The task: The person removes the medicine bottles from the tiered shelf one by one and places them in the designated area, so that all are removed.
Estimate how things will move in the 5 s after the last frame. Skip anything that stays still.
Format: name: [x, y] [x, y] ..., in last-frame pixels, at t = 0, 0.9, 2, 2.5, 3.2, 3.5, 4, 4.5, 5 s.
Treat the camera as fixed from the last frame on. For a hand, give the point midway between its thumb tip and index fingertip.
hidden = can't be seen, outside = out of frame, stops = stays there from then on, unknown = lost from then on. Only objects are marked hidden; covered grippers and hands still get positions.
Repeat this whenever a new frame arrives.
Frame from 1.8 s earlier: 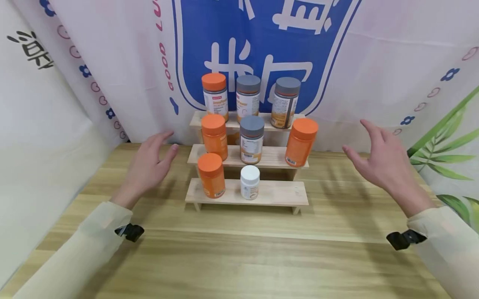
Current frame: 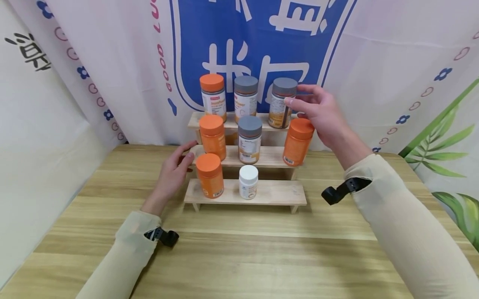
gray-lidded bottle with dark-striped label: [281, 103] [282, 103] [284, 103] [300, 99] [327, 109] [329, 116] [327, 131] [327, 143] [327, 152]
right hand: [283, 92] [279, 91] [280, 87] [292, 85] [320, 94] [323, 103] [322, 120] [322, 131] [322, 142]

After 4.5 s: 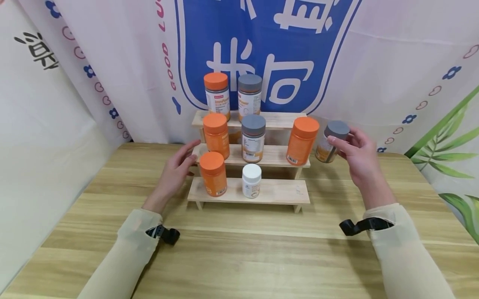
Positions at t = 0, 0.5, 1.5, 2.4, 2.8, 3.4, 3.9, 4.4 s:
gray-lidded bottle with dark-striped label: [331, 142] [332, 151] [333, 158] stops
right hand: [326, 130] [327, 141] [328, 148] [338, 140] [342, 129] [333, 126] [328, 115] [311, 96]

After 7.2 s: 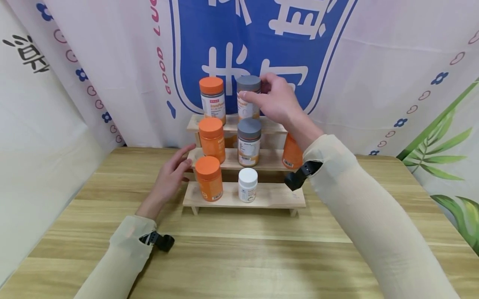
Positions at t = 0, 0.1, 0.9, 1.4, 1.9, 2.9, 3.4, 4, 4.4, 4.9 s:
gray-lidded bottle with white and orange label: [249, 98] [250, 97] [278, 94] [295, 93] [313, 95] [338, 110] [351, 121] [365, 134] [363, 145] [357, 154]
right hand: [241, 90] [242, 88] [270, 80] [288, 79] [306, 80] [333, 95] [347, 108] [363, 122] [361, 133] [354, 143]

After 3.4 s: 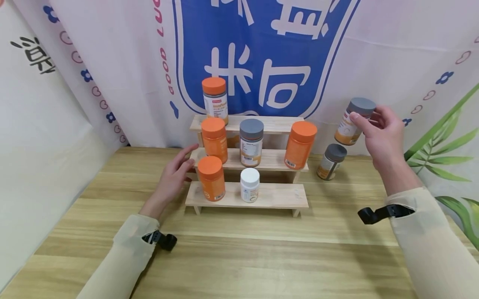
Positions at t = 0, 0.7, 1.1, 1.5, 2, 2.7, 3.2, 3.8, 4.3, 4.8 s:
gray-lidded bottle with white and orange label: [354, 121] [368, 135] [366, 145] [360, 154] [355, 159] [353, 162] [351, 163] [349, 164] [354, 159] [354, 159]
right hand: [350, 108] [366, 123] [364, 133] [357, 144] [352, 148] [349, 152] [348, 154] [349, 152] [362, 142] [353, 135]

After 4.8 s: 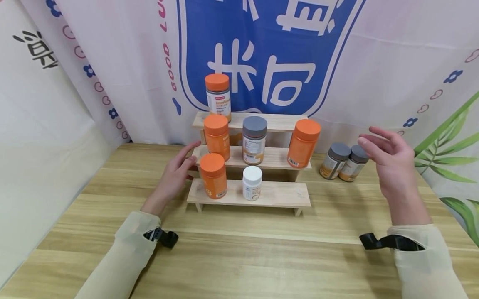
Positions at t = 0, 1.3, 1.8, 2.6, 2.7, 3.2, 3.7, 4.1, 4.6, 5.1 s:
right hand: [358, 134] [294, 89] [261, 86] [233, 86] [231, 86] [222, 83] [217, 85] [212, 89] [211, 88] [213, 84]

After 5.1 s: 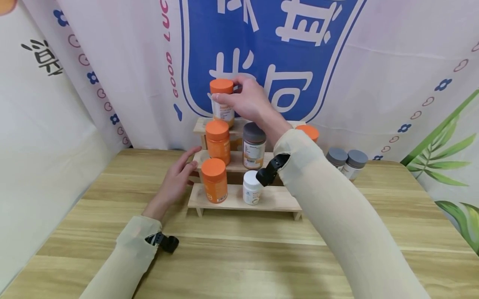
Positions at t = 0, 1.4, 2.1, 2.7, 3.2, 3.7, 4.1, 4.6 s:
orange-lidded bottle with white label: [223, 102] [268, 95] [302, 95] [324, 100] [338, 105] [349, 116] [360, 126] [373, 132]
right hand: [214, 91] [262, 80] [296, 79] [317, 85] [334, 90] [344, 102] [356, 112] [366, 120]

